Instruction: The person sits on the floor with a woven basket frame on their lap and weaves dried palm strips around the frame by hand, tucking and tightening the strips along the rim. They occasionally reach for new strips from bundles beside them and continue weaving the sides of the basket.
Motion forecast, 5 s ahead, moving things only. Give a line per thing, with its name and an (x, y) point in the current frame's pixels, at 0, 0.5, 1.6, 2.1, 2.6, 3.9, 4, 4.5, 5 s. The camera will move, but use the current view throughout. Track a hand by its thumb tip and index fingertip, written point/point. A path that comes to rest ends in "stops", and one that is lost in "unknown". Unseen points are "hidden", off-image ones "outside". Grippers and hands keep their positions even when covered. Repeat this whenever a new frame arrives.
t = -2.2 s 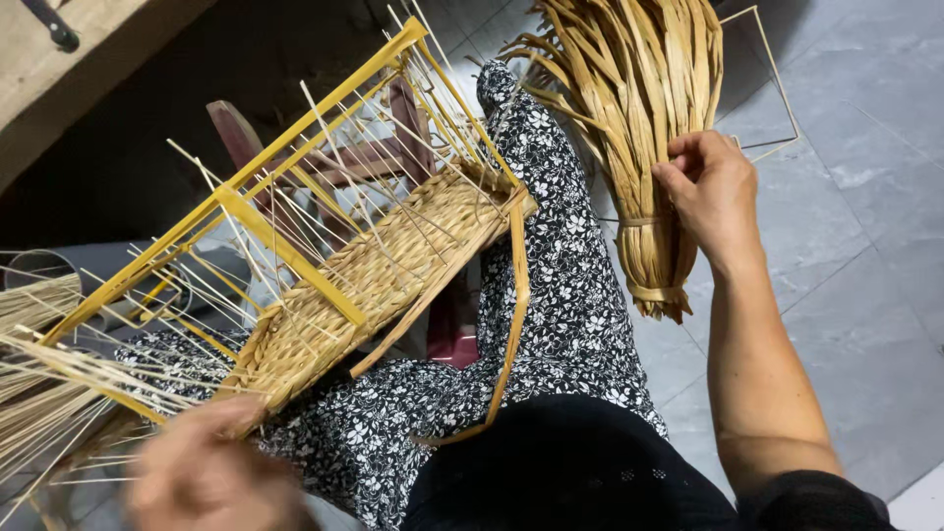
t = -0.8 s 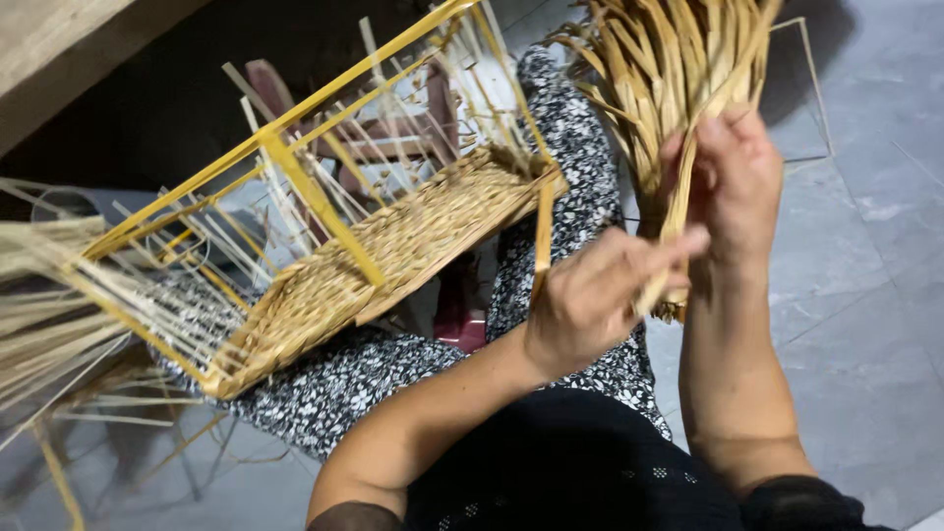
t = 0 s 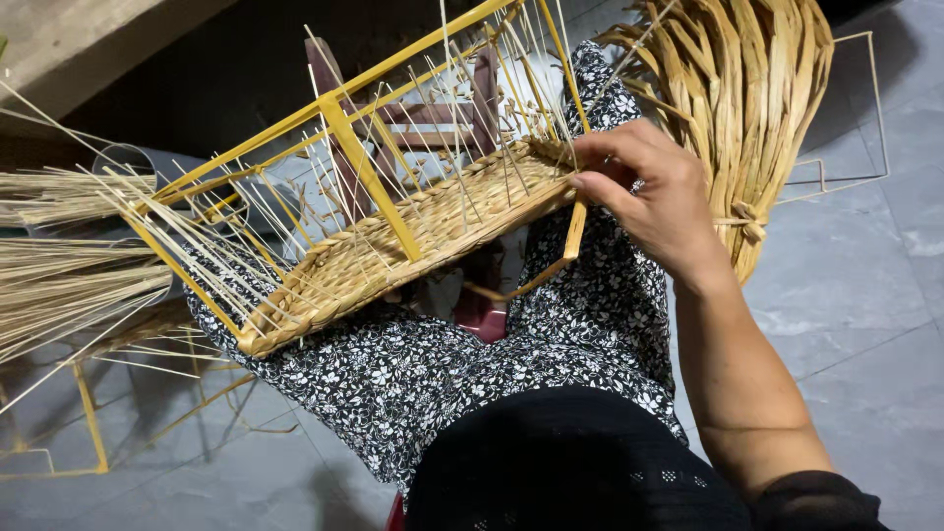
long dried palm strip: (447, 296) (421, 289) (419, 300) (369, 301) (404, 314) (461, 307) (457, 310) (421, 318) (361, 282)
left hand: (218, 361)/(128, 335) (581, 174)/(577, 168) (594, 242)/(572, 172) (523, 221)/(518, 201) (563, 218)/(556, 183) (410, 257)/(322, 212) (379, 273)/(319, 244) (532, 233)/(539, 185) (510, 214)/(495, 196)
right hand: (581, 174)/(581, 148) (606, 161)/(607, 158) (585, 146)/(590, 149) (574, 188)/(565, 162) (568, 174)/(571, 163) (555, 176)/(555, 174) (559, 173)/(559, 169) (569, 166)/(565, 159) (529, 196)/(527, 176)

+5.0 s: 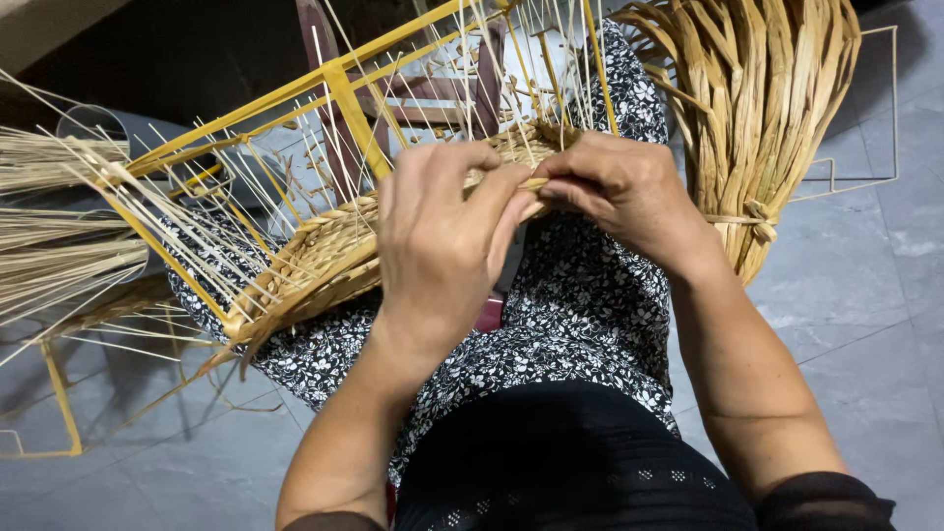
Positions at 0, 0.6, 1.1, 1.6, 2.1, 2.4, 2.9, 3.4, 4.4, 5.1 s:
long dried palm strip: (361, 277) (369, 226) (353, 326) (373, 327) (359, 324) (486, 207) (520, 138) (272, 243) (322, 315) (328, 238)
left hand: (528, 211)/(513, 190) (525, 169)/(540, 165) (486, 238)/(459, 191) (519, 262)/(491, 228) (499, 235)/(499, 216) (489, 236)/(478, 224) (515, 189)/(519, 197) (494, 287)/(485, 250) (473, 251)/(481, 211) (481, 215)/(478, 220)
right hand: (543, 188)/(543, 167) (560, 161)/(558, 156) (547, 185)/(535, 169) (544, 165)/(551, 162) (542, 225)/(524, 174) (524, 208)/(518, 179) (540, 181)/(544, 165) (522, 189)/(517, 181) (539, 185)/(532, 172) (500, 194)/(507, 180)

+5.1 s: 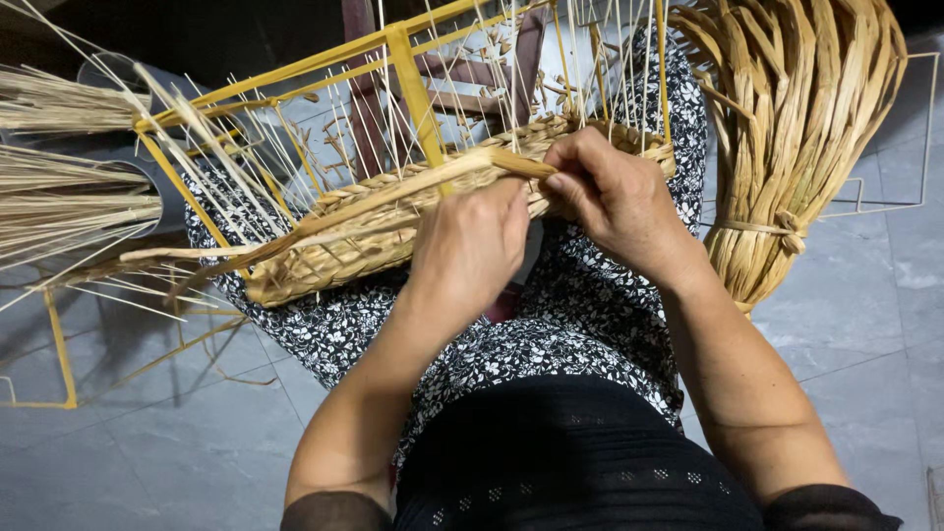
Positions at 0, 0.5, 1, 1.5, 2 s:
long dried palm strip: (369, 204) (403, 224) (371, 326) (464, 266) (356, 273)
left hand: (526, 195)/(520, 201) (526, 182)/(523, 180) (506, 209)/(491, 139) (468, 244)/(451, 233) (492, 229)/(492, 213)
right hand: (547, 176)/(556, 162) (562, 171)/(564, 164) (540, 178)/(537, 174) (538, 182)/(548, 177) (553, 170)/(555, 160)

